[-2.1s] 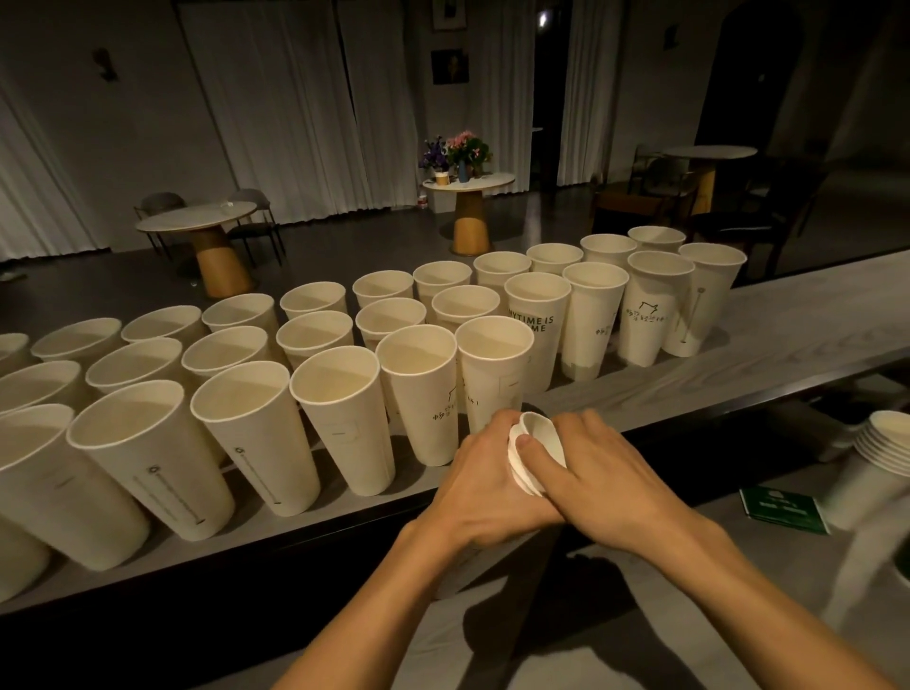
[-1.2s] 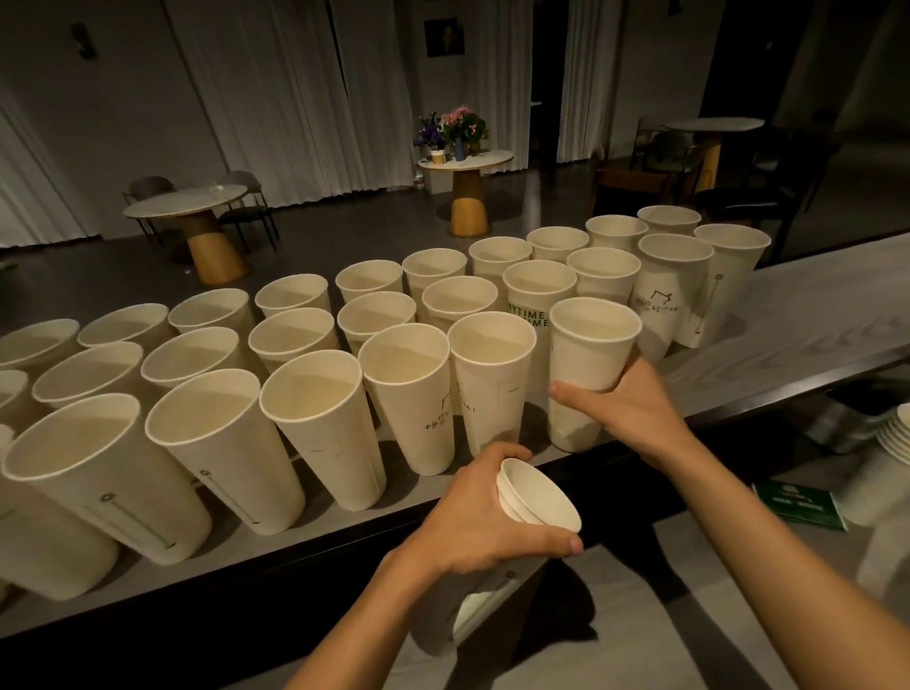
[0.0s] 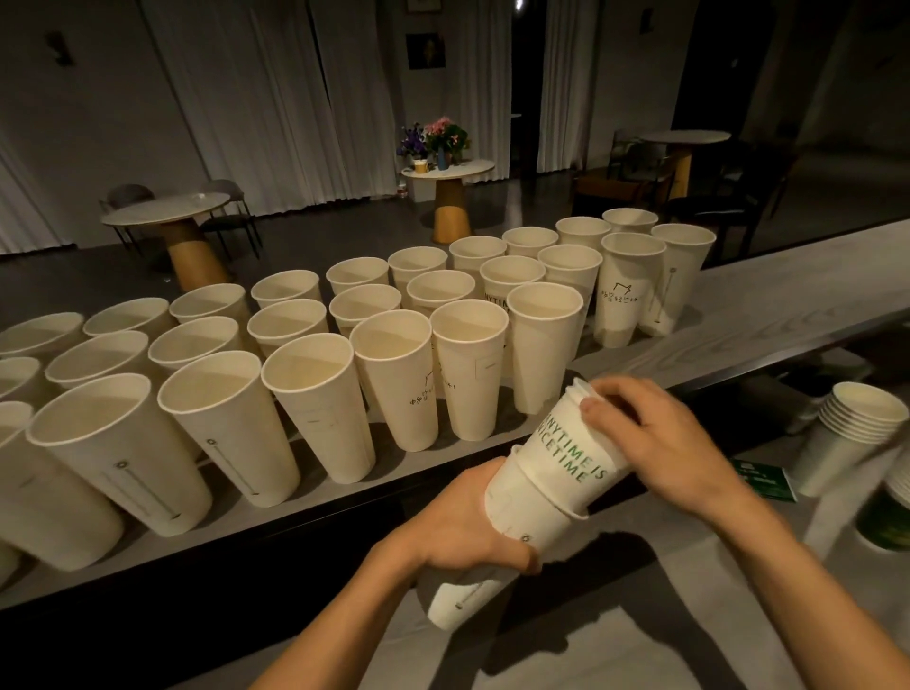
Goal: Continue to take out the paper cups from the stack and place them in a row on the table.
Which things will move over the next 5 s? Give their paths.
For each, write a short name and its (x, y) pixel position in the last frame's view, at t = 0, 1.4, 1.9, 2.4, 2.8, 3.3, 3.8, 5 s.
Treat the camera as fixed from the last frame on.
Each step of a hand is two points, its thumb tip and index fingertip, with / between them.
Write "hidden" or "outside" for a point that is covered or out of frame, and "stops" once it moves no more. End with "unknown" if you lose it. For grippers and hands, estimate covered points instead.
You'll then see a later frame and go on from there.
white paper cup with cat logo: (583, 405) (577, 439) (583, 427) (621, 336) (615, 328) stops
white paper cup with green ANYTIME IS NICETIME lettering: (566, 458) (503, 496) (530, 474) (542, 458) (550, 459) (588, 455) (671, 396) (674, 316)
white paper cup with line print: (495, 552) (471, 560) (510, 535) (509, 516) (515, 515) (543, 523) (581, 499) (616, 455)
left hand: (536, 558)/(542, 471) (551, 521)/(535, 458) (569, 489)/(551, 444) (564, 473)/(541, 439) (573, 472)/(545, 440) (637, 504)/(614, 429) (645, 472)/(618, 419) (666, 436)/(619, 385)
right hand: (577, 399)/(574, 393) (617, 382)/(622, 342) (597, 435)/(595, 376) (595, 317)/(642, 274) (619, 311)/(670, 275) (576, 428)/(573, 427) (687, 412)/(652, 376) (695, 413)/(683, 358)

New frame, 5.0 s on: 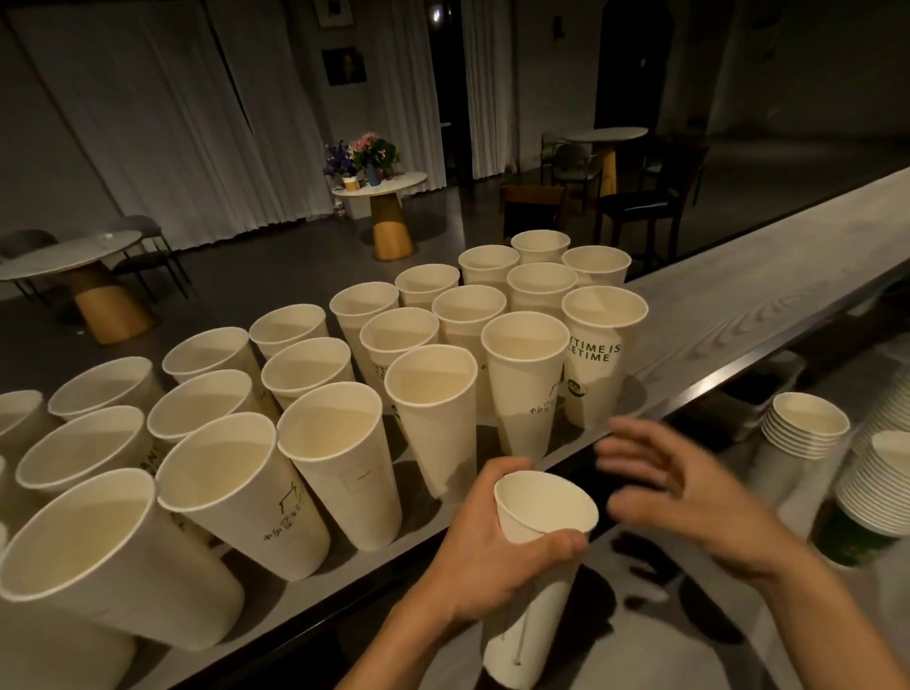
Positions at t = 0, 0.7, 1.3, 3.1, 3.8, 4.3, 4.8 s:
white paper cup with line print: (535, 572) (700, 353) (660, 326) hidden hidden (649, 334) (649, 334)
left hand: (589, 546)/(535, 465) (595, 491)/(554, 441) (580, 498)/(553, 456) unknown
right hand: (617, 524)/(604, 422) (671, 368)/(720, 311) (638, 340)/(676, 296) unknown

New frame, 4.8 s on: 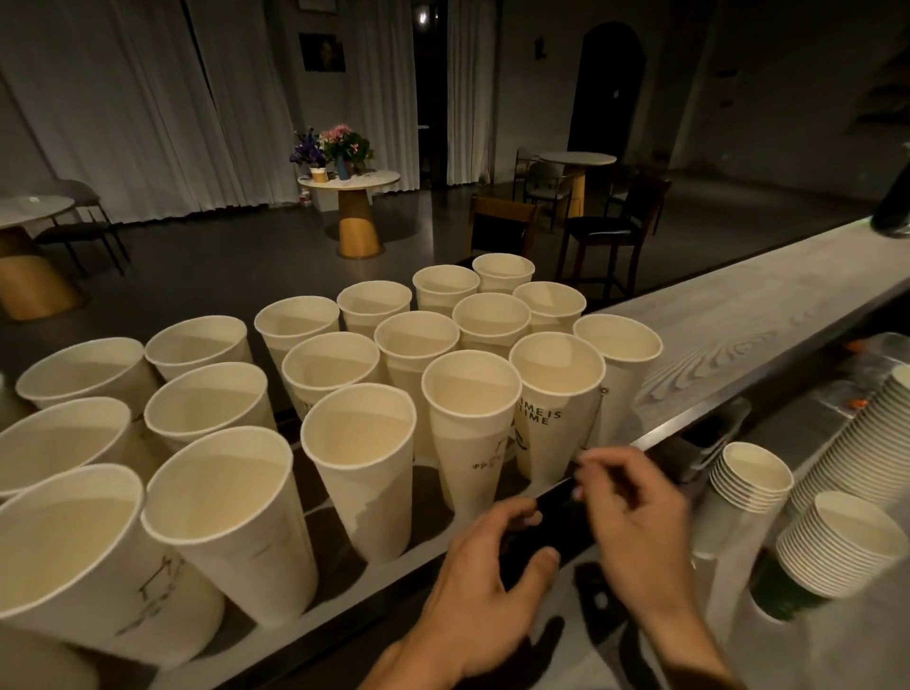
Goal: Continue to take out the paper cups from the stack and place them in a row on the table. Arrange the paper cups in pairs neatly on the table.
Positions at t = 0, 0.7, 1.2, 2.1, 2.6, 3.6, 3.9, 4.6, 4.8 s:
white paper cup with cat logo: (472, 431) (467, 435) (454, 439) (454, 439) (454, 439) (454, 439) (454, 439) hidden hidden
white paper cup with green ANYTIME IS NICETIME lettering: (553, 405) (553, 405) (553, 405) (527, 409) (529, 413) (529, 413) (529, 413) hidden hidden
left hand: (554, 550)/(543, 498) (503, 545)/(441, 481) (493, 544)/(423, 487) (498, 538)/(417, 494) (495, 539)/(417, 493) (227, 687)/outside outside unknown
right hand: (585, 469)/(577, 462) (463, 503)/(483, 497) (549, 479)/(564, 486) (506, 463)/(539, 454) (575, 453)/(583, 457) (274, 660)/(283, 672) outside unknown

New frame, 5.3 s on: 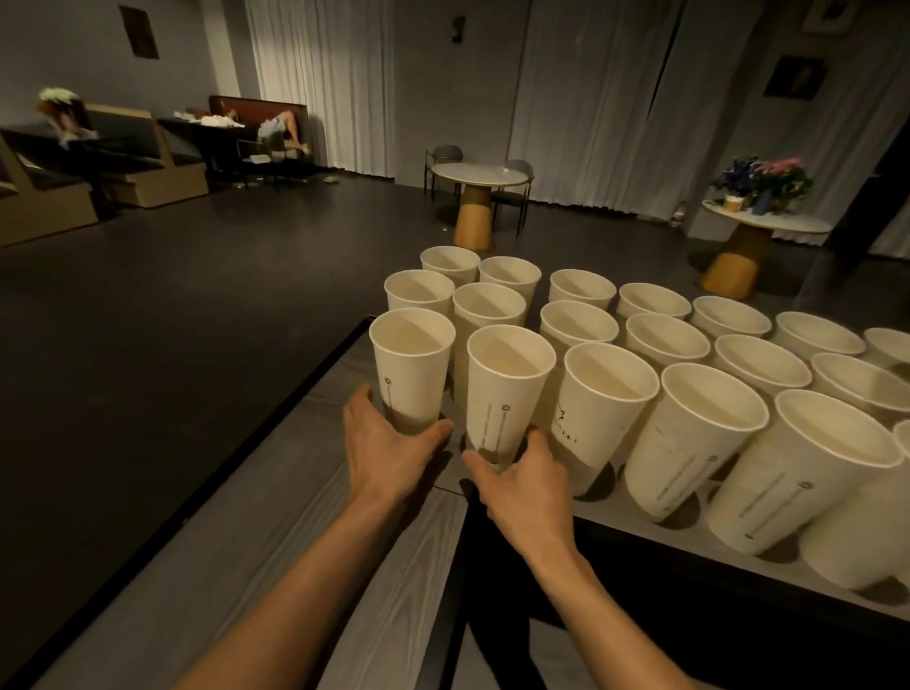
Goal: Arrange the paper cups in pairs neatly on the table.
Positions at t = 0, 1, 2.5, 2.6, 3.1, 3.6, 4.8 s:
white paper cup with small print: (412, 370) (383, 376) stops
white paper cup with line print: (505, 393) (462, 396) stops
white paper cup with cat logo: (597, 413) (592, 413) (553, 413) stops
white paper cup with line print: (688, 438) (688, 438) (688, 438) (688, 438) (661, 433) stops
white paper cup with line print: (796, 469) (796, 469) (796, 469) (796, 469) (796, 469) (796, 469) (752, 464)
left hand: (458, 424)/(378, 381) (417, 441)/(385, 414) (614, 514)/(600, 467) (644, 502)/(605, 444) (668, 494)/(652, 444) (724, 549)/(709, 515) (764, 532)/(740, 467)
right hand: (462, 453)/(507, 435) (534, 469)/(556, 454) (675, 519)/(714, 477) (672, 515)/(724, 469) (644, 506)/(677, 449) (818, 557)/(830, 529) (737, 546)/(777, 485)

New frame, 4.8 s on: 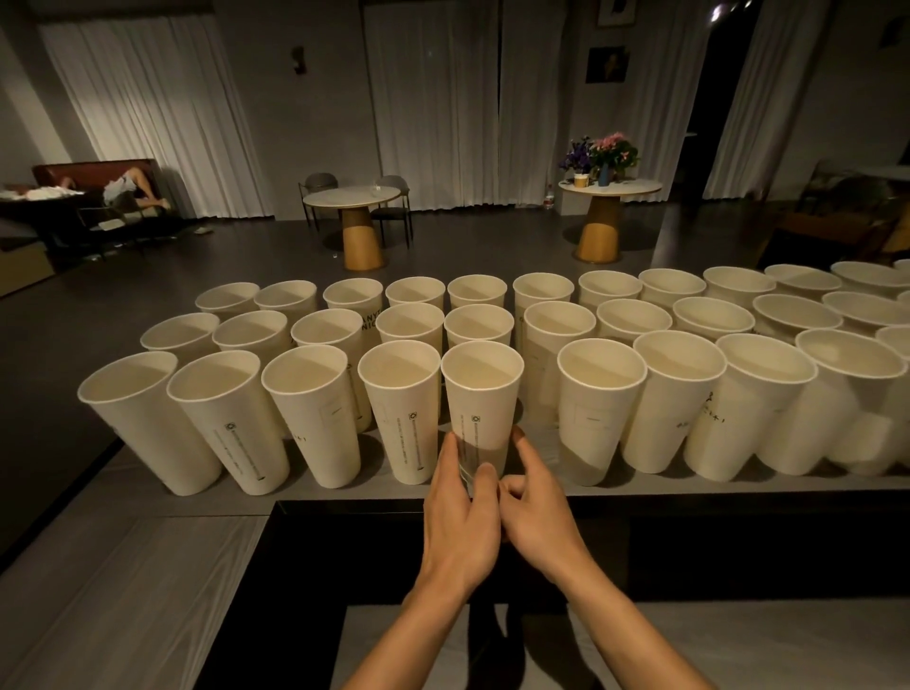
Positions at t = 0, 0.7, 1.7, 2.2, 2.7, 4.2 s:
white paper cup with faint print: (594, 408) (588, 407) (547, 413) stops
white paper cup with cat logo: (667, 400) (667, 400) (667, 400) (662, 396) (646, 398) (635, 401)
left hand: (483, 462)/(464, 414) (574, 458)/(546, 411) (635, 486)/(616, 446) (670, 439)/(632, 402) (656, 450)/(626, 410) (833, 466)/(776, 420)
right hand: (484, 479)/(514, 419) (606, 467)/(626, 421) (688, 468)/(699, 434) (670, 464)/(673, 410) (654, 464)/(659, 415) (838, 447)/(849, 407)

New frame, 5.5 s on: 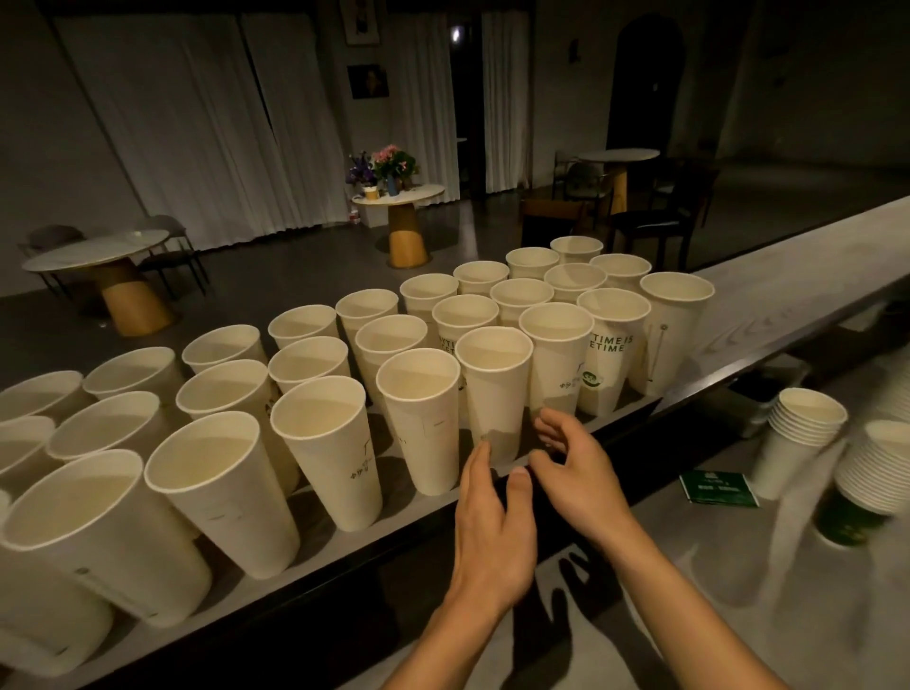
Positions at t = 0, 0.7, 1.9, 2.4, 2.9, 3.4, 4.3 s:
left hand: (516, 460)/(488, 424) (603, 400)/(545, 375) (627, 423)/(591, 400) (650, 405)/(596, 380) (659, 399)/(581, 383) (651, 397)/(596, 380) (637, 381)/(580, 370)
right hand: (529, 453)/(538, 406) (590, 408)/(592, 369) (614, 419)/(601, 389) (645, 366)/(691, 332) (651, 360)/(694, 335) (704, 216)/(701, 214) (634, 251)/(637, 256)

